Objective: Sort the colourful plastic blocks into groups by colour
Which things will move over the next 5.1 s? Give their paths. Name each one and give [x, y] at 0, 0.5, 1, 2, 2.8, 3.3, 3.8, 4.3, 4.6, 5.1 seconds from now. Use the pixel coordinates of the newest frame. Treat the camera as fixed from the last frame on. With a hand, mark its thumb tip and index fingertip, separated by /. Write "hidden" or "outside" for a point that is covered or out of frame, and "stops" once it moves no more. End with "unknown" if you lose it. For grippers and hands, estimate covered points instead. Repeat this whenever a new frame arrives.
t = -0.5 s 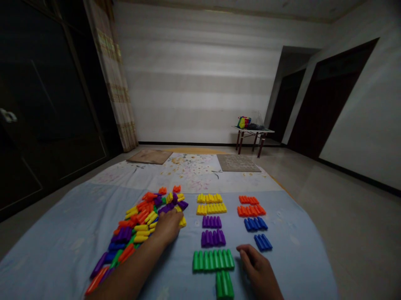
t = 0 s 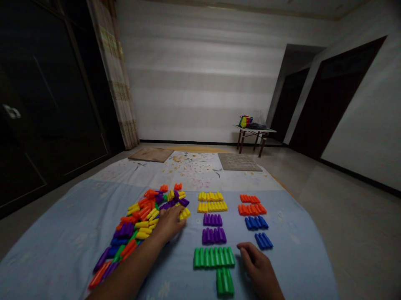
yellow plastic block: [185, 214] [184, 218] [186, 219] hidden hidden [200, 203] [205, 204] stops
purple plastic block: hidden hidden hidden hidden hidden hidden hidden [170, 208] [172, 209] [186, 220]
left hand: [185, 221]/[185, 210] [182, 216]/[184, 212] [186, 218]/[190, 209] [203, 215]/[207, 214] unknown

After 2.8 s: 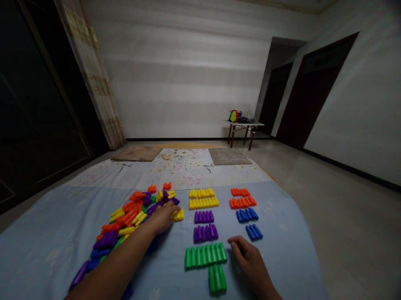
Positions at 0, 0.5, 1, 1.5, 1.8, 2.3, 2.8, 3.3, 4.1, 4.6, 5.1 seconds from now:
purple plastic block: hidden hidden hidden [158, 210] [160, 211] [176, 221] [176, 221] [176, 221] [185, 231] [187, 233] [192, 233]
purple plastic block: [175, 201] [175, 201] [175, 201] [175, 201] [175, 201] [174, 202] [179, 206] [177, 209] [177, 220] stops

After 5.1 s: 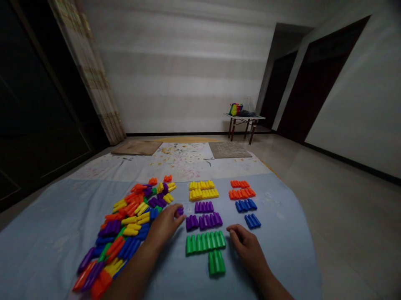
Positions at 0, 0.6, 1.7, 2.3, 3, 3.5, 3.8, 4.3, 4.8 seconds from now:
purple plastic block: [179, 211] [180, 209] [195, 207] stops
purple plastic block: hidden hidden hidden hidden [167, 225] [174, 234] [180, 208] [188, 208] [190, 208]
left hand: [185, 217]/[184, 208] [179, 216]/[178, 203] [192, 225]/[191, 214] [184, 218]/[183, 209] [170, 230]/[170, 221] [170, 241]/[176, 227] [177, 216]/[181, 204] [185, 214]/[188, 204] [162, 218]/[162, 214]

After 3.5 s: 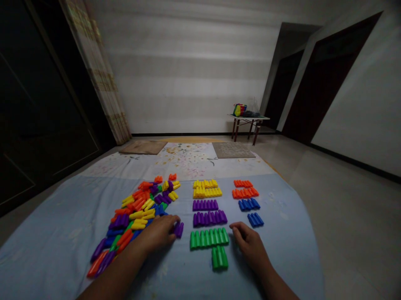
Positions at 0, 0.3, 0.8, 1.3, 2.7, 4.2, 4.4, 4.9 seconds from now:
purple plastic block: [179, 229] [184, 205] [191, 205] stops
blue plastic block: hidden hidden hidden [163, 217] [167, 218] [243, 219] [249, 217] [247, 221]
left hand: [175, 236]/[181, 223] [182, 212]/[185, 202] [189, 211]/[192, 201] [167, 213]/[167, 210] [168, 224]/[166, 215] [242, 226]/[242, 207] [247, 225]/[246, 205] [212, 255]/[210, 264]
right hand: [234, 229]/[230, 231] [234, 228]/[230, 230] [233, 228]/[230, 230] [234, 228]/[231, 229] [236, 228]/[232, 228] [273, 226]/[267, 226] [271, 226]/[265, 227] [264, 234]/[261, 233]

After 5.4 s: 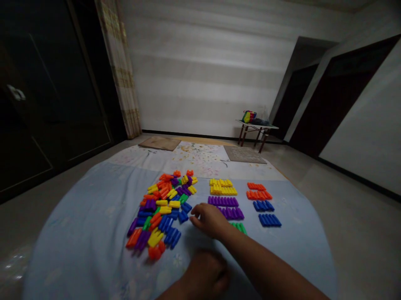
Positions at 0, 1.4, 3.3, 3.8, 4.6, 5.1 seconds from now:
blue plastic block: [183, 217] [281, 218] [281, 221] stops
right hand: [193, 219]/[193, 215] [288, 216]/[285, 215] [290, 219]/[283, 220] unknown

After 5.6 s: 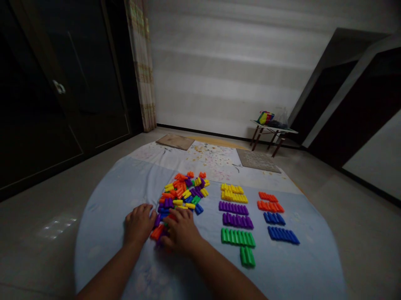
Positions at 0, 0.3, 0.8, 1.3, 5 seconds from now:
blue plastic block: [199, 209] [199, 209] [199, 209] [204, 210] [265, 233]
left hand: [154, 212]/[153, 208] [157, 212]/[152, 206] [155, 209]/[155, 206] [161, 208]/[161, 203] unknown
right hand: [164, 239]/[165, 223] [180, 228]/[181, 220] [218, 224]/[209, 214] [207, 216]/[200, 206] [258, 238]/[259, 227]

